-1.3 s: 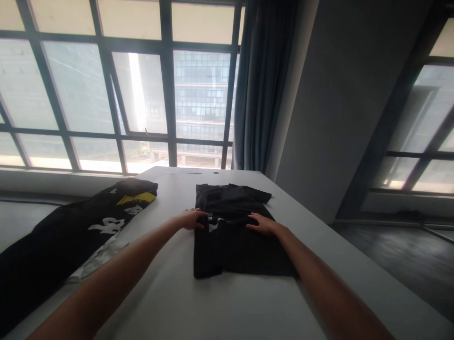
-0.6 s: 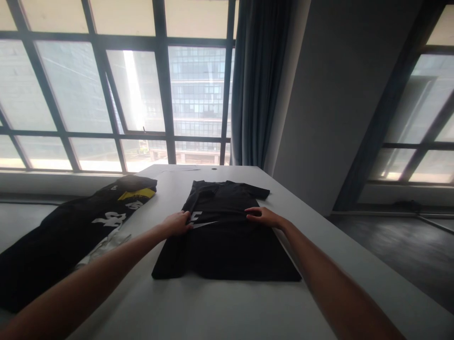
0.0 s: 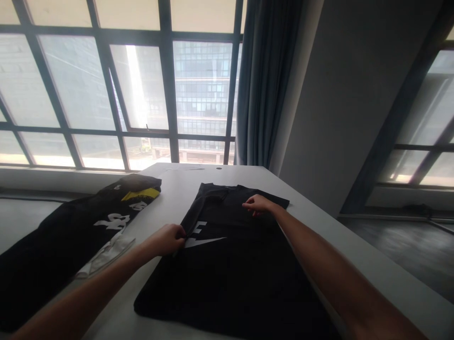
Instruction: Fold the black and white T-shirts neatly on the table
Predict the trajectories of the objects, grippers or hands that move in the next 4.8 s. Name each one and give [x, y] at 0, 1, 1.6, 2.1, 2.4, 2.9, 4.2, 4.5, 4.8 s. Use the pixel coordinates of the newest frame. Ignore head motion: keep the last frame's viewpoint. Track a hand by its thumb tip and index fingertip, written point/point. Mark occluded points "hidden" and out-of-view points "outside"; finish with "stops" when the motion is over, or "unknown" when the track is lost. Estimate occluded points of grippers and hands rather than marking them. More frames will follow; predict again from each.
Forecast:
black T-shirt with white swoosh logo: [228, 241] [224, 219] [226, 223] [220, 218] [222, 219] [222, 219] [218, 211] stops
left hand: [182, 243]/[185, 240] [204, 250]/[209, 240] [201, 258]/[205, 230] [188, 236]/[189, 223] [186, 238]/[190, 221] [191, 245]/[196, 223] [160, 257]/[173, 233] [159, 246]/[165, 237] [162, 237]/[166, 234]
right hand: [239, 207]/[244, 209] [226, 183]/[229, 183] [211, 192]/[214, 188] [209, 192]/[216, 187] [218, 188]/[225, 186] [214, 191]/[220, 187] [286, 215]/[274, 209] [294, 224]/[278, 216] [288, 222]/[277, 218]

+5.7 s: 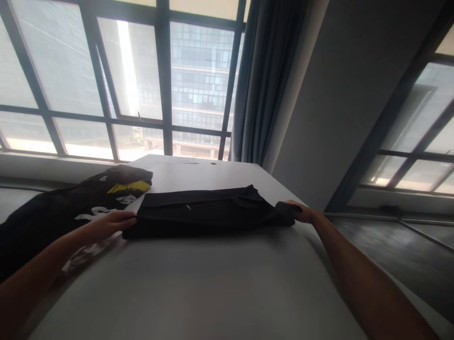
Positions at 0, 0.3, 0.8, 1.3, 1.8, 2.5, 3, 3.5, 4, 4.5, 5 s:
black T-shirt with white swoosh logo: [209, 212] [205, 214] [205, 215] [204, 217] [205, 218] [206, 217] [206, 217] [209, 214] [212, 216] [223, 217] [221, 220]
left hand: [139, 217]/[139, 223] [144, 216]/[140, 209] [140, 222]/[141, 211] unknown
right hand: [275, 210]/[277, 214] [264, 207]/[268, 210] [266, 207]/[266, 203] [271, 216]/[267, 203] [275, 208]/[271, 203] [251, 212]/[250, 204] [243, 215]/[242, 209] [242, 199]/[245, 195] [224, 201]/[227, 197] [246, 210]/[243, 206] [249, 234]/[239, 225]

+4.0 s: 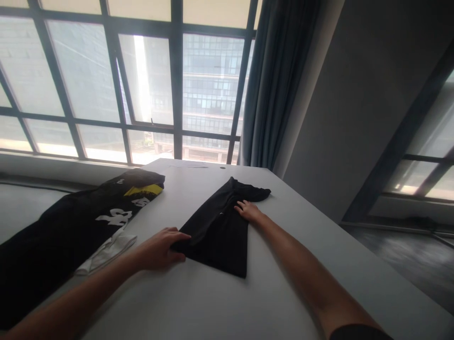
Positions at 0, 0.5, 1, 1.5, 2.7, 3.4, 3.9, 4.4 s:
black T-shirt with white swoosh logo: [223, 222] [235, 224] [235, 227] [225, 228] [234, 225] [232, 233] stops
left hand: [185, 257]/[192, 238] [195, 268]/[205, 259] [198, 245]/[197, 248] [195, 230]/[192, 235] [206, 264]/[206, 251] [204, 240]/[207, 233] [200, 241]/[204, 220] [204, 247]/[207, 218]
right hand: [235, 207]/[238, 202] [259, 217]/[255, 213] [264, 244]/[252, 233] [247, 276]/[236, 253] [265, 242]/[260, 241] [256, 233]/[252, 222] [257, 222]/[255, 217] [257, 232]/[255, 223]

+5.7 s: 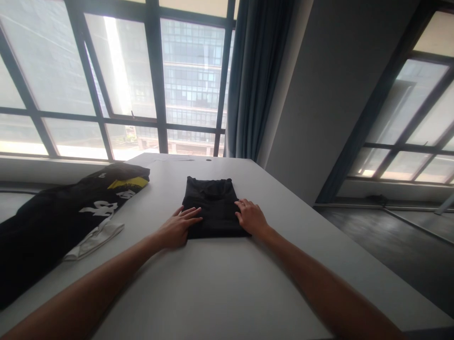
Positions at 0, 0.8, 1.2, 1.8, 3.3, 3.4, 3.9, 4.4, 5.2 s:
black T-shirt with white swoosh logo: [212, 208] [209, 216] [208, 216] [209, 209] [199, 223] [199, 223] [203, 219] [262, 199] [289, 206]
left hand: [187, 232]/[202, 218] [196, 228]/[193, 212] [181, 228]/[188, 216] [184, 223]/[186, 224] [190, 220]/[184, 207] [187, 217]/[181, 205] [199, 233]/[201, 217] [182, 221]/[180, 212] [154, 203]/[150, 199]
right hand: [235, 215]/[232, 205] [226, 220]/[226, 209] [242, 216]/[234, 209] [243, 218]/[236, 218] [215, 228]/[211, 215] [214, 230]/[210, 216] [214, 231]/[208, 219] [260, 204]/[265, 202] [280, 204]/[291, 211]

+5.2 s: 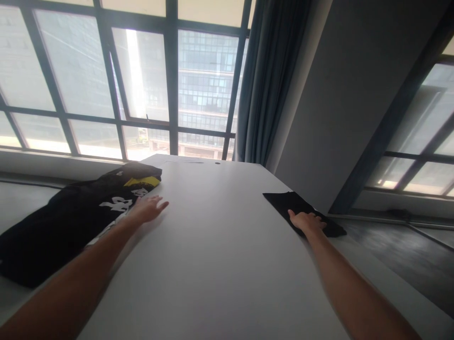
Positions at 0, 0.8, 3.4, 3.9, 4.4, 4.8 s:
black T-shirt with white lettering and yellow print: [84, 212] [94, 211] [213, 204] [213, 204] [209, 217] [209, 217]
left hand: [166, 201]/[162, 197] [170, 205]/[173, 204] [171, 210]/[174, 210] [162, 211]/[163, 210] [176, 218]/[172, 211] [168, 222]/[166, 208]
right hand: [291, 210]/[303, 218] [269, 207]/[271, 207] [272, 215]/[270, 208] unknown

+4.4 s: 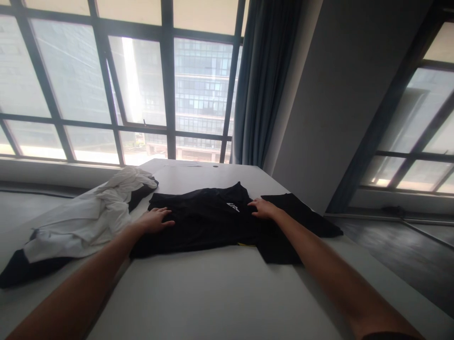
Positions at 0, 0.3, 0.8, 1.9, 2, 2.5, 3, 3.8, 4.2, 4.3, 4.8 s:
black T-shirt with white lettering and yellow print: [209, 221] [209, 221] [205, 220] [204, 216] [203, 215] [201, 214] [205, 213] stops
left hand: [176, 223]/[172, 216] [168, 227]/[166, 214] [164, 200]/[164, 198] unknown
right hand: [254, 213]/[250, 207] [258, 216]/[253, 210] [246, 202]/[238, 196] [227, 195]/[225, 190] [227, 193]/[226, 188] [227, 184]/[232, 179] [226, 190]/[229, 187] [235, 205]/[236, 200] [252, 215]/[252, 209] [253, 217]/[253, 211] [273, 236]/[263, 217]

